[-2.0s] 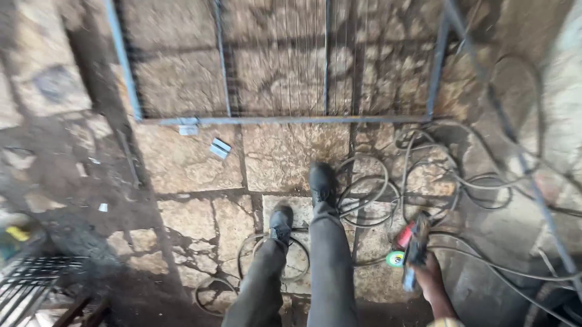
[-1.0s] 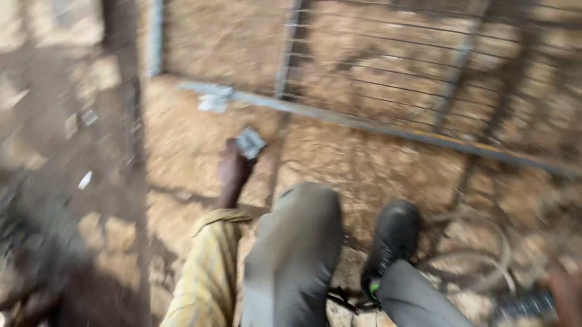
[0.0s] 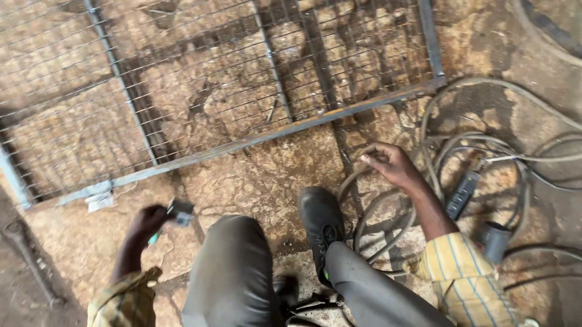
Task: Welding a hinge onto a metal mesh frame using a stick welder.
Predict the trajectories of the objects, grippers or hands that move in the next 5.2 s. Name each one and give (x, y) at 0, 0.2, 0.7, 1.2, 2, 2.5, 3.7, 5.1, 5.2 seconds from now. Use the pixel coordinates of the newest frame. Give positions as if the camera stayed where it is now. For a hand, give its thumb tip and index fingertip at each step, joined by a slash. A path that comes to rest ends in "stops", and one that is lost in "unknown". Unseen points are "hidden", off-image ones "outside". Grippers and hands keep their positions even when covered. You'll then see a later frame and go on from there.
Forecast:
small steel hinge: (181, 212) (226, 166) (365, 131) (338, 127) (346, 138) (355, 131) (350, 125) stops
green and white tape measure: (153, 238) (204, 180) (330, 144) (370, 160) (396, 120) (400, 161) (355, 151) (377, 159) (377, 159)
black welding electrode holder with cable: (465, 191) (465, 191) (465, 191) (465, 191) (465, 191) (465, 191) (465, 191) (454, 196) (454, 198)
left hand: (171, 214)/(170, 217) (214, 164)/(213, 162) (348, 144)/(348, 136) (329, 135)/(328, 135) (335, 132)/(332, 136) (343, 127)/(343, 133) (340, 125)/(338, 128) (339, 123)/(333, 132) (340, 122)/(337, 128)
right hand: (366, 161)/(363, 158) (320, 175)/(315, 162) (338, 164)/(339, 133) (381, 162)/(375, 142) (387, 118)/(396, 104) (394, 165)/(407, 145) (353, 140)/(355, 119) (434, 199)/(478, 196) (437, 199)/(479, 197)

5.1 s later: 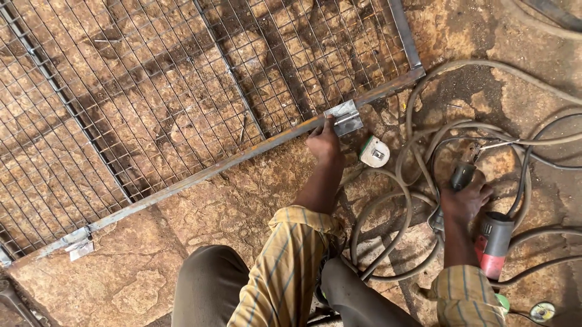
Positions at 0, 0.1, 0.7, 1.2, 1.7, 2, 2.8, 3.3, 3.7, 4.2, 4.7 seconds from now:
black welding electrode holder with cable: (460, 178) (461, 180) (484, 145) (412, 144) (398, 145) (397, 144) (395, 144) (403, 143) (407, 156) (393, 155) (386, 156)
left hand: (329, 118)/(325, 127) (330, 117)/(328, 123) (331, 116)/(330, 122) (332, 117)/(331, 122) (331, 112)/(330, 120) (326, 124)/(327, 125) (331, 115)/(333, 122) (329, 116)/(329, 125) (336, 130)/(331, 129) (335, 131)/(335, 128) (334, 131)/(336, 131)
right hand: (440, 181)/(486, 172) (443, 181)/(488, 173) (475, 164)/(490, 142) (387, 159)/(419, 120) (379, 161)/(398, 122) (375, 161)/(404, 113) (379, 162)/(399, 124) (385, 159)/(409, 124) (393, 166)/(418, 133) (383, 177)/(404, 142) (374, 178)/(396, 140)

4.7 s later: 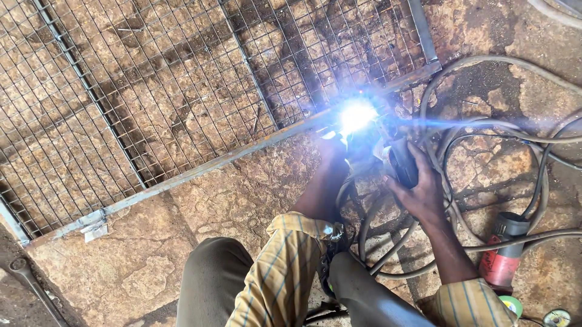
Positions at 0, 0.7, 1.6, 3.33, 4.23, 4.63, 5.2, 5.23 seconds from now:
small steel hinge: (356, 113) (357, 113) (357, 109) (350, 82) stops
green and white tape measure: (383, 148) (383, 148) (383, 148) hidden (279, 143) (211, 102) stops
black welding electrode holder with cable: (401, 160) (401, 158) (396, 157) (366, 130) (354, 127) stops
left hand: (347, 128)/(348, 129) (343, 133)/(343, 132) (349, 127)/(348, 124) (383, 151)/(388, 140) (281, 149)/(271, 140) (224, 98)/(211, 96) (213, 92)/(208, 94) (213, 92)/(208, 94)
right hand: (385, 179)/(412, 142) (385, 175)/(410, 137) (388, 180)/(405, 139) (375, 158)/(377, 120) (365, 149)/(364, 116) (363, 148)/(362, 116) (364, 142)/(362, 115) (363, 143)/(361, 115)

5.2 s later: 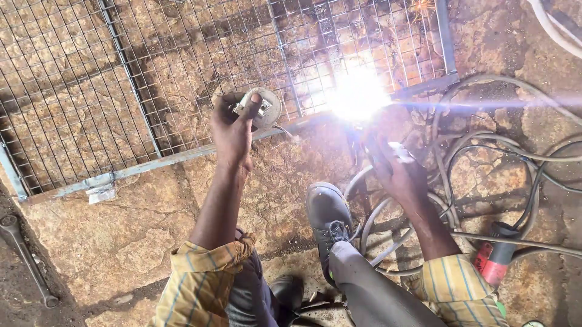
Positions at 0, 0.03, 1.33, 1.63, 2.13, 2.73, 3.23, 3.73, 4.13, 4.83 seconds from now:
black welding electrode holder with cable: (374, 148) (374, 148) (370, 149) (371, 148) (372, 148) (371, 149) (373, 151) (412, 155) (412, 150) (410, 148)
right hand: (379, 161)/(380, 136) (379, 162)/(380, 136) (376, 167)/(378, 135) (376, 168)/(379, 137) (377, 168)/(378, 138) (376, 169)/(378, 137) (378, 169)/(384, 138) (413, 151)/(423, 131) (400, 159)/(424, 127) (396, 159)/(420, 127)

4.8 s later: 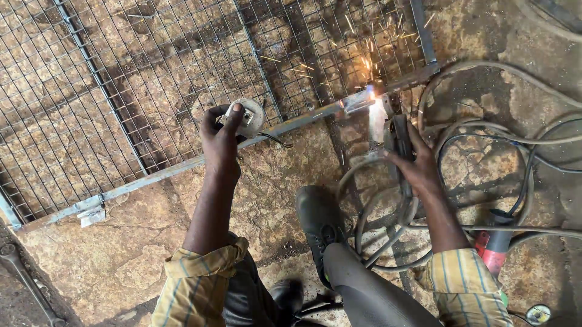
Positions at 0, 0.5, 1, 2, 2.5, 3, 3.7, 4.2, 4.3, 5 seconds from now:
green and white tape measure: (245, 118) (247, 118) (247, 120) (245, 122) (246, 123) (249, 124) (250, 125) (308, 250) (290, 309) hidden
black welding electrode holder with cable: (398, 144) (399, 140) (399, 139) (393, 136) (393, 137) (393, 137) (399, 137) (496, 129) (501, 135) (391, 67)
left hand: (237, 107)/(233, 109) (238, 108)/(233, 108) (238, 110)/(234, 111) (236, 110)/(232, 111) (237, 112)/(233, 113) (240, 114)/(235, 113) (235, 112)/(244, 113) (299, 208)/(302, 207) (286, 257)/(291, 254) (270, 255)/(262, 247)
right hand: (385, 155)/(406, 121) (385, 154)/(409, 119) (383, 154)/(405, 117) (381, 152)/(402, 116) (381, 152)/(399, 114) (378, 151)/(399, 114) (390, 146)/(405, 118) (537, 123)/(479, 132) (540, 126)/(490, 137) (397, 88)/(405, 63)

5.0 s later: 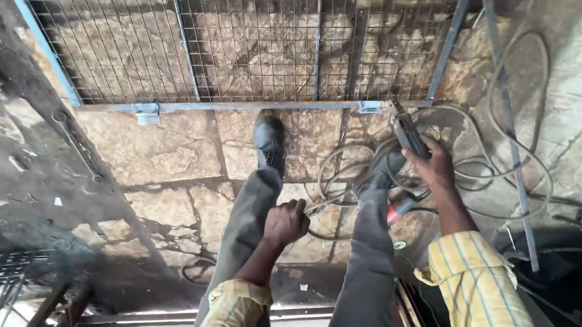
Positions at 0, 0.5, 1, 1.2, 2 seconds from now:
black welding electrode holder with cable: (408, 134) (386, 114) stops
left hand: (304, 214)/(300, 208) (323, 191)/(321, 182) (331, 198)/(329, 195) stops
right hand: (404, 151)/(416, 134) (384, 129)/(393, 113) stops

